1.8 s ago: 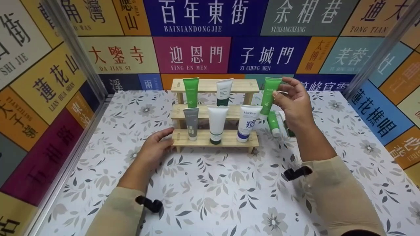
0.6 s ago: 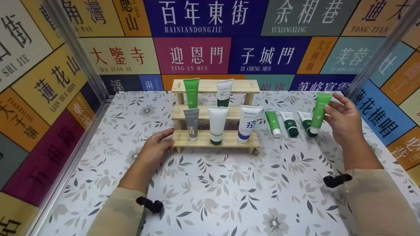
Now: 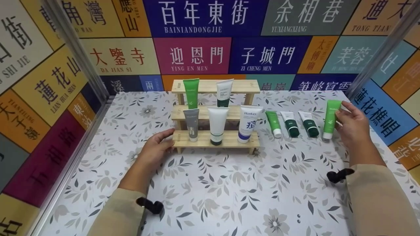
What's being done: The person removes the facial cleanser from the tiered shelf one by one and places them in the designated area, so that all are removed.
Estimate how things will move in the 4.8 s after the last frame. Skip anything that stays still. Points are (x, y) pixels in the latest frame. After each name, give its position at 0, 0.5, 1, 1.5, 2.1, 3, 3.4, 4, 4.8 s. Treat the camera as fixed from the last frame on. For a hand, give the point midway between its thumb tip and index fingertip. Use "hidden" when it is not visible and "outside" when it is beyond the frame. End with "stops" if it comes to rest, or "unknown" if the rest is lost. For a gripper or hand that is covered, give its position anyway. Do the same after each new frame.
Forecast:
right hand: (340, 103) (336, 106) (332, 109) (335, 110) (335, 105) (309, 93) (300, 91) (287, 91) (267, 85)

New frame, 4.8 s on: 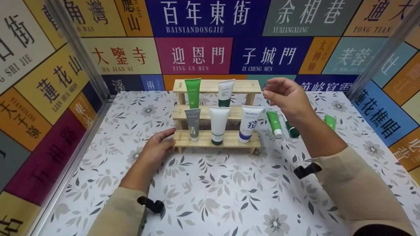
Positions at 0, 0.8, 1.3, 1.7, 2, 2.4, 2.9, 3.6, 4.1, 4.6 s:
white and dark green cleanser tube: (225, 94) (225, 94) (225, 94) (225, 95) (228, 94) (234, 94) (252, 94) (275, 105) (283, 121) (280, 131)
right hand: (268, 86) (248, 83) (241, 80) (239, 81) (242, 82) (249, 82) (266, 79) (294, 90) (300, 103) (292, 112)

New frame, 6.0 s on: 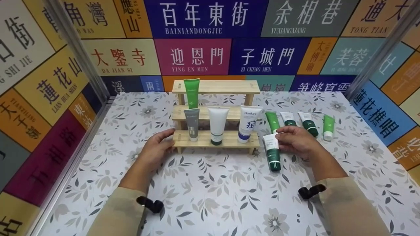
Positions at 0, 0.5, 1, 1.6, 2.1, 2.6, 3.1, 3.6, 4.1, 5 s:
right hand: (279, 131) (279, 132) (280, 133) (282, 133) (285, 133) (283, 129) (284, 120) (284, 104) (274, 88) (222, 72)

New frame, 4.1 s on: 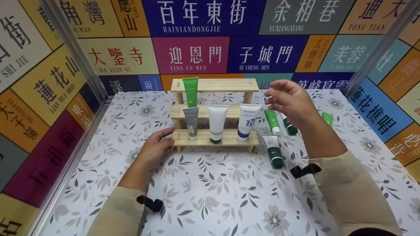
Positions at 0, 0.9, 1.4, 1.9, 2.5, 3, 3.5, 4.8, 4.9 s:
bright green cleanser tube: (191, 94) (191, 94) (191, 94) (192, 94) (204, 93) (236, 87) (263, 88) (298, 119) (299, 119)
right hand: (273, 86) (221, 70) (203, 75) (201, 79) (214, 75) (248, 67) (276, 72) (311, 98) (311, 100)

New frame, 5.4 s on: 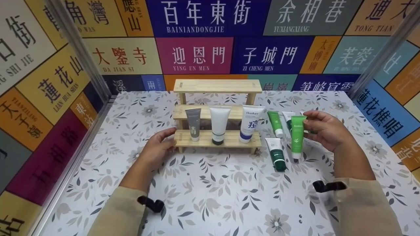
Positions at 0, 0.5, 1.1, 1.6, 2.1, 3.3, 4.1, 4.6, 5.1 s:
bright green cleanser tube: (297, 138) (296, 147) (293, 154) (294, 155) stops
right hand: (307, 115) (301, 125) (297, 133) (296, 135) (298, 135) (284, 123) (270, 111) (267, 108) (262, 108)

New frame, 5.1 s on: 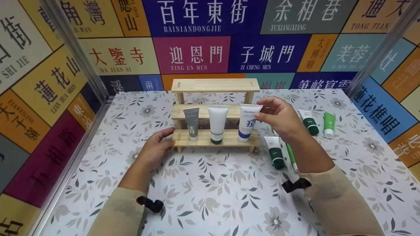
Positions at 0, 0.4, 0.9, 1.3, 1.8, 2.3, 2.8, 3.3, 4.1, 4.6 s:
white and blue cleanser tube: (248, 123) (250, 123) (260, 124) (269, 126) (287, 129) (306, 135) (314, 144) (315, 150) (314, 155) (314, 156)
right hand: (260, 107) (261, 107) (271, 107) (281, 108) (298, 107) (313, 109) (320, 119) (319, 124) (316, 130) (316, 131)

